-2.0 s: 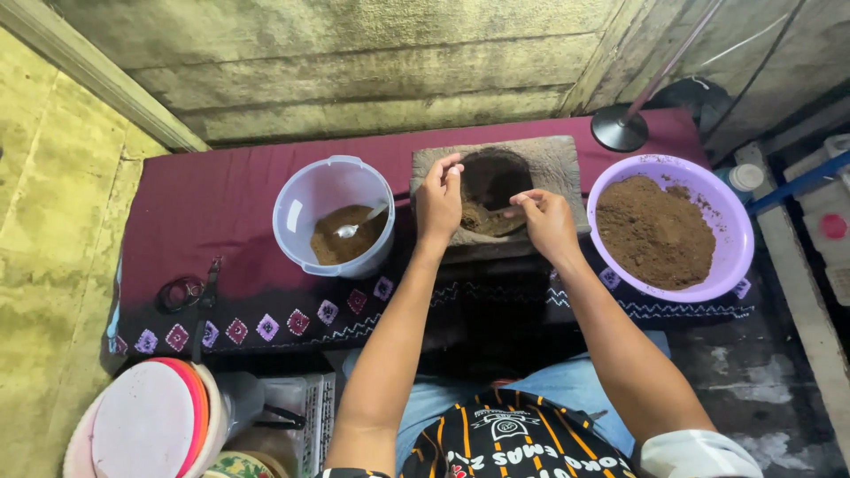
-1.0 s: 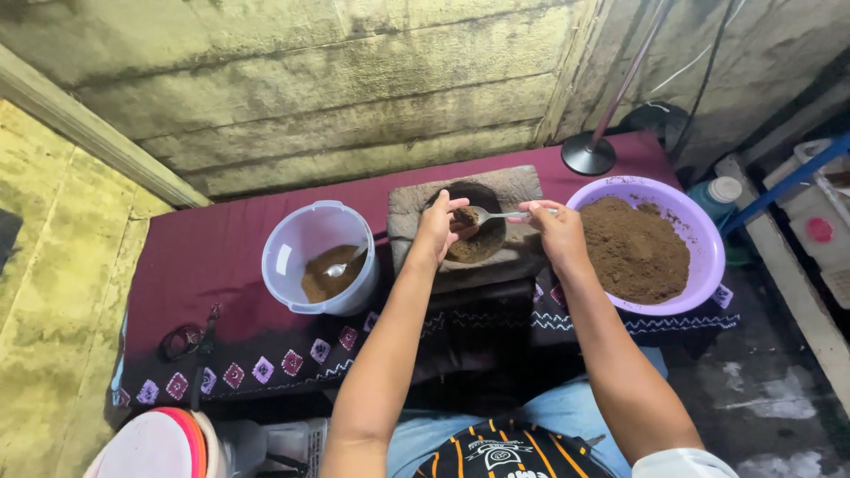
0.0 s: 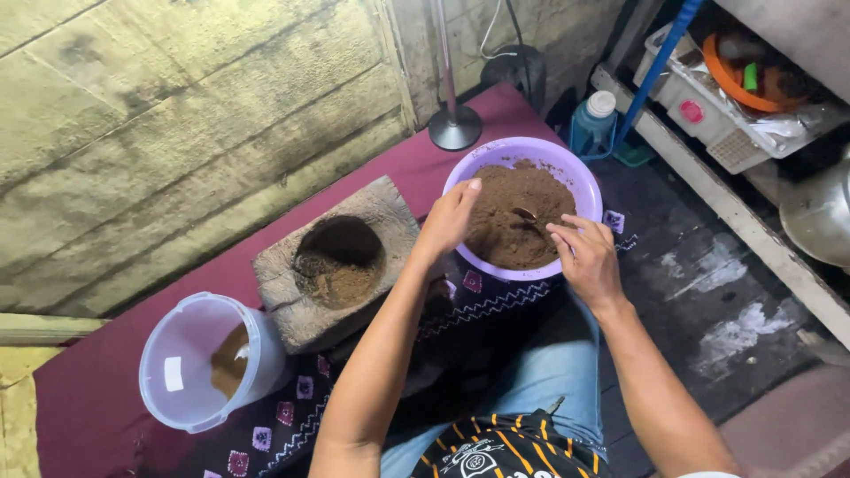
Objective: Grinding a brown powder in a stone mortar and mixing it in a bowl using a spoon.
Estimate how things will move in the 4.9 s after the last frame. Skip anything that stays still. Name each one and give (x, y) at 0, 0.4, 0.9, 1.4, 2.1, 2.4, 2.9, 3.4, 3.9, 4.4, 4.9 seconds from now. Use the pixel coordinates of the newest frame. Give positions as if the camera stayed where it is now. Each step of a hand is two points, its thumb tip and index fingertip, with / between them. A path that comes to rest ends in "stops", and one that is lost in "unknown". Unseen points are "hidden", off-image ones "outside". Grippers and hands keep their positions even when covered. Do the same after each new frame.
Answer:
metal spoon: (545, 226) (414, 247) (343, 270) (348, 262) (349, 279) (347, 273) (415, 233) (538, 231) (376, 264) (339, 260) (352, 253)
left hand: (475, 181)/(479, 182) (321, 234)/(327, 217) (272, 270)/(274, 253) (281, 269)/(284, 254) (274, 270)/(280, 256) (272, 270)/(282, 254) (345, 223)/(377, 219) (501, 207)/(500, 201) (282, 245)/(285, 227) (267, 261)/(267, 243) (271, 261)/(271, 241)
right hand: (554, 236)/(549, 227) (448, 246)/(437, 246) (346, 264)/(347, 266) (358, 259)/(354, 261) (357, 270)/(353, 274) (365, 252)/(356, 254) (439, 218)/(428, 216) (552, 240)/(547, 231) (398, 260)/(388, 259) (357, 261)/(352, 264) (364, 256)/(361, 256)

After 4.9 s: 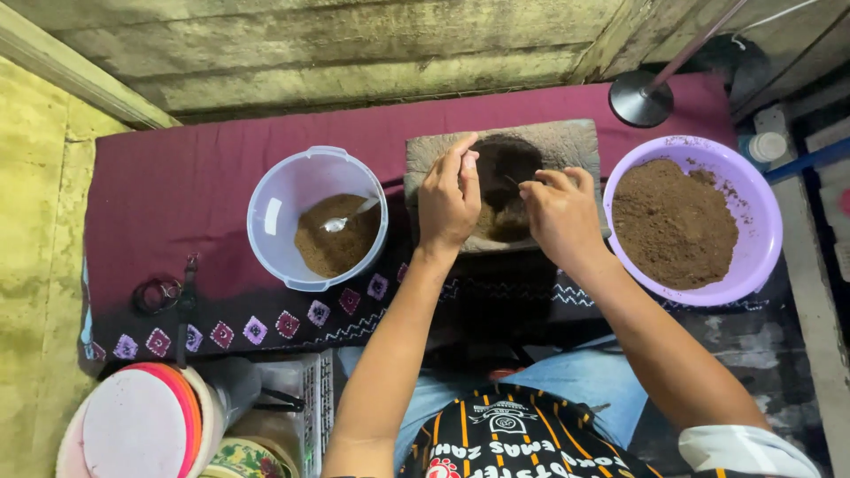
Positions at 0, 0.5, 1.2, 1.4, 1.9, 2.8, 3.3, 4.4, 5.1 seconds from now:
metal spoon: (515, 185) (507, 216) (555, 203) (634, 208) (750, 255) (504, 182) (501, 198) (517, 180) (511, 206)
left hand: (468, 158)/(478, 135) (466, 160)/(474, 136) (469, 162)/(485, 160) (542, 159)/(556, 155) (705, 215)/(711, 193) (466, 144)/(481, 121) (473, 146)/(486, 121) (465, 148)/(477, 128) (479, 147)/(479, 160)
right hand: (527, 194)/(524, 192) (519, 215)/(511, 217) (600, 202)/(584, 195) (682, 214)/(669, 204) (767, 275)/(761, 263) (519, 193)/(516, 191) (514, 204)/(512, 203) (541, 182)/(532, 177) (527, 210)/(521, 207)

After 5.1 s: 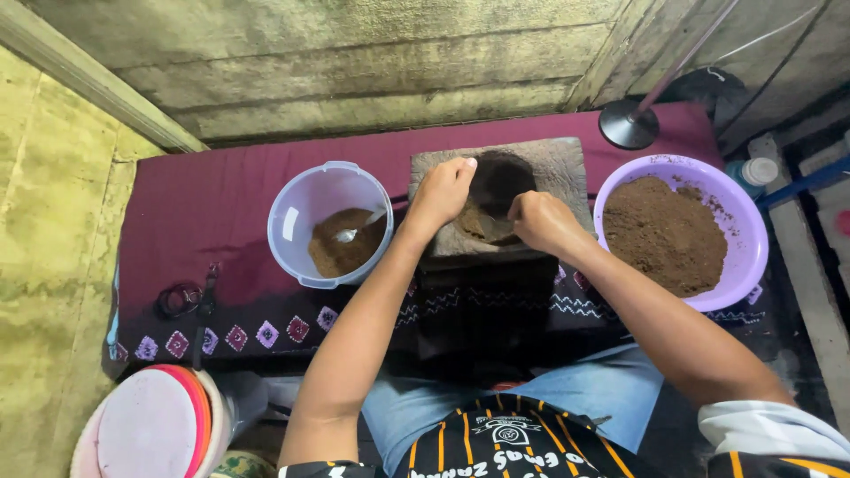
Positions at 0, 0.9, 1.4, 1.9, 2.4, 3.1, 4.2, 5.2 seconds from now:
metal spoon: (505, 219) (695, 220) (692, 225) (504, 223) (505, 195) (507, 212) (645, 215) (501, 190)
left hand: (473, 162)/(474, 175) (622, 156)/(622, 177) (633, 148)/(633, 137) (446, 147)/(454, 133) (474, 159)/(479, 150) (463, 172)/(467, 166) (556, 146)/(560, 129) (451, 170)/(455, 154)
right hand: (519, 222)/(515, 220) (738, 239)/(719, 228) (721, 253)/(710, 237) (527, 220)/(517, 215) (533, 198)/(528, 194) (538, 208)/(528, 212) (673, 243)/(660, 225) (532, 201)/(520, 192)

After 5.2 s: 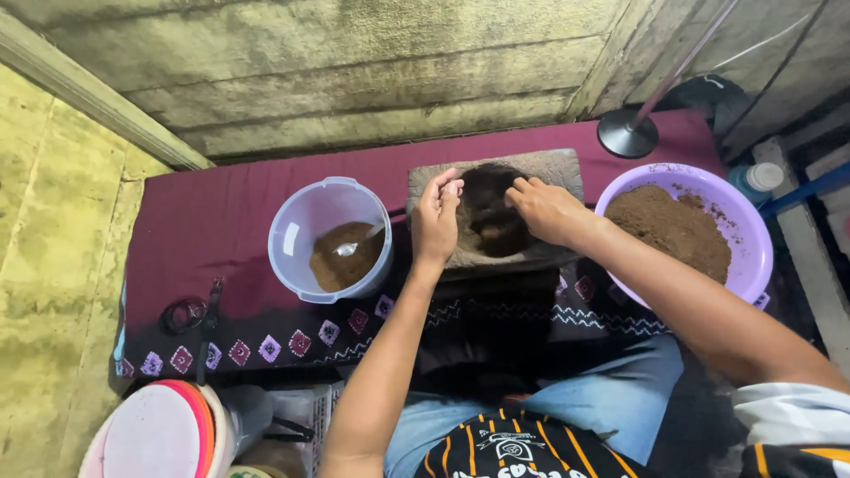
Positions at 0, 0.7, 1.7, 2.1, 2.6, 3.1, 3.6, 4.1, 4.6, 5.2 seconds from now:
metal spoon: (502, 203) (507, 226) (621, 217) (703, 269) (629, 231) (504, 218) (506, 221) (499, 232) (657, 220) (656, 219)
left hand: (450, 186)/(454, 170) (450, 186)/(456, 172) (559, 168)/(579, 190) (679, 222)/(664, 223) (533, 174)/(539, 164) (452, 186)/(461, 172) (459, 190)/(465, 176) (454, 191)/(460, 181) (588, 175)/(602, 186) (559, 169)/(563, 150)
right hand: (533, 214)/(521, 205) (531, 227)/(529, 220) (664, 225)/(649, 220) (735, 288)/(728, 281) (668, 255)/(652, 239) (526, 216)/(522, 211) (532, 218)/(526, 216) (523, 221)/(520, 228) (705, 237)/(691, 225) (691, 250)/(677, 230)

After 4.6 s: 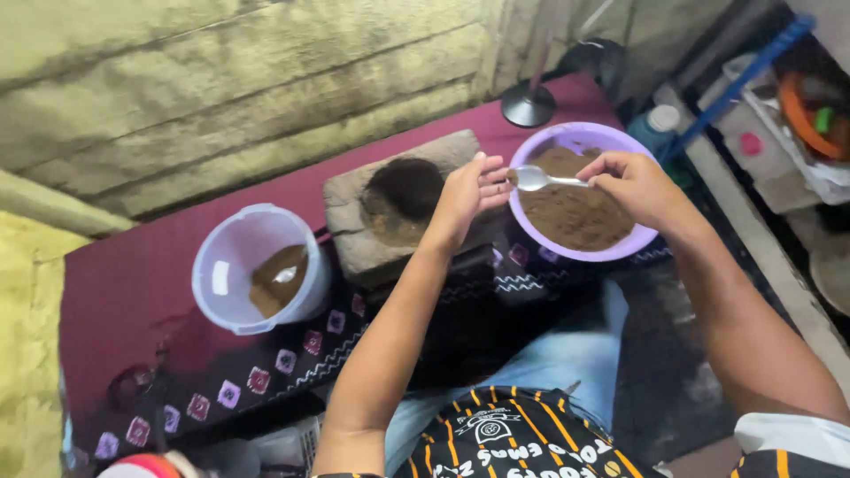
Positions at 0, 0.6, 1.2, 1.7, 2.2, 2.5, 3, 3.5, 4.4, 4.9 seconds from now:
metal spoon: (551, 181) (548, 180) (427, 200) (432, 234) (570, 209) (630, 206) (647, 210) (586, 226) (576, 215) (577, 173)
left hand: (479, 154)/(499, 161) (445, 155)/(448, 137) (359, 190)/(357, 174) (375, 196)/(376, 181) (553, 178)/(562, 157) (583, 199)/(587, 185) (576, 259)/(559, 222) (571, 254)/(525, 232) (567, 251)/(530, 232) (565, 251)/(526, 231)
right hand: (593, 186)/(580, 179) (584, 201)/(568, 186) (450, 200)/(444, 199) (452, 224)/(444, 223) (601, 219)/(587, 211) (650, 225)/(649, 214) (658, 220)/(655, 212) (593, 233)/(590, 226) (581, 222)/(578, 216) (584, 184)/(581, 177)

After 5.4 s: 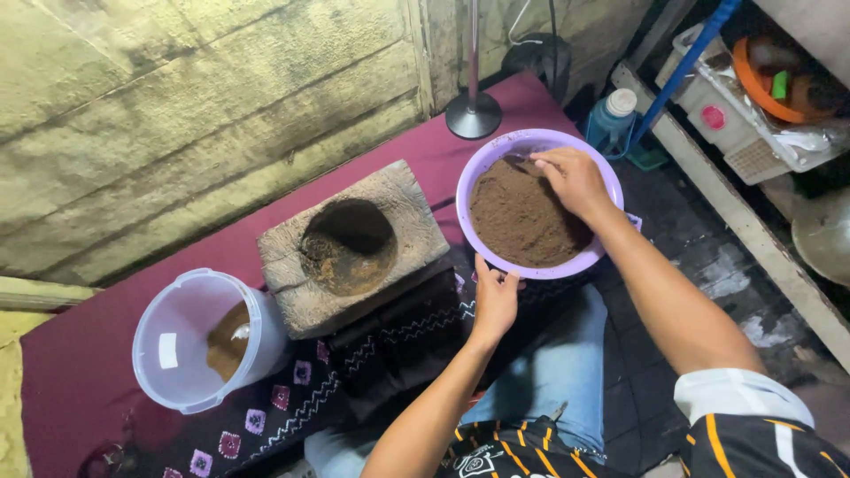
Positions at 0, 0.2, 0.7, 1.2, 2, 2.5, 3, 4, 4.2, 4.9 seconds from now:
metal spoon: (527, 162) (523, 192) (540, 220) (566, 216) (521, 232) (554, 224) (558, 216) (528, 204) (575, 188) (524, 200)
right hand: (538, 161)/(533, 160) (531, 205)/(525, 203) (550, 226)/(546, 220) (572, 223)/(568, 217) (532, 239)/(528, 234) (568, 236)/(561, 232) (569, 233)/(564, 225) (537, 222)/(530, 215) (583, 199)/(579, 193) (533, 212)/(529, 207)

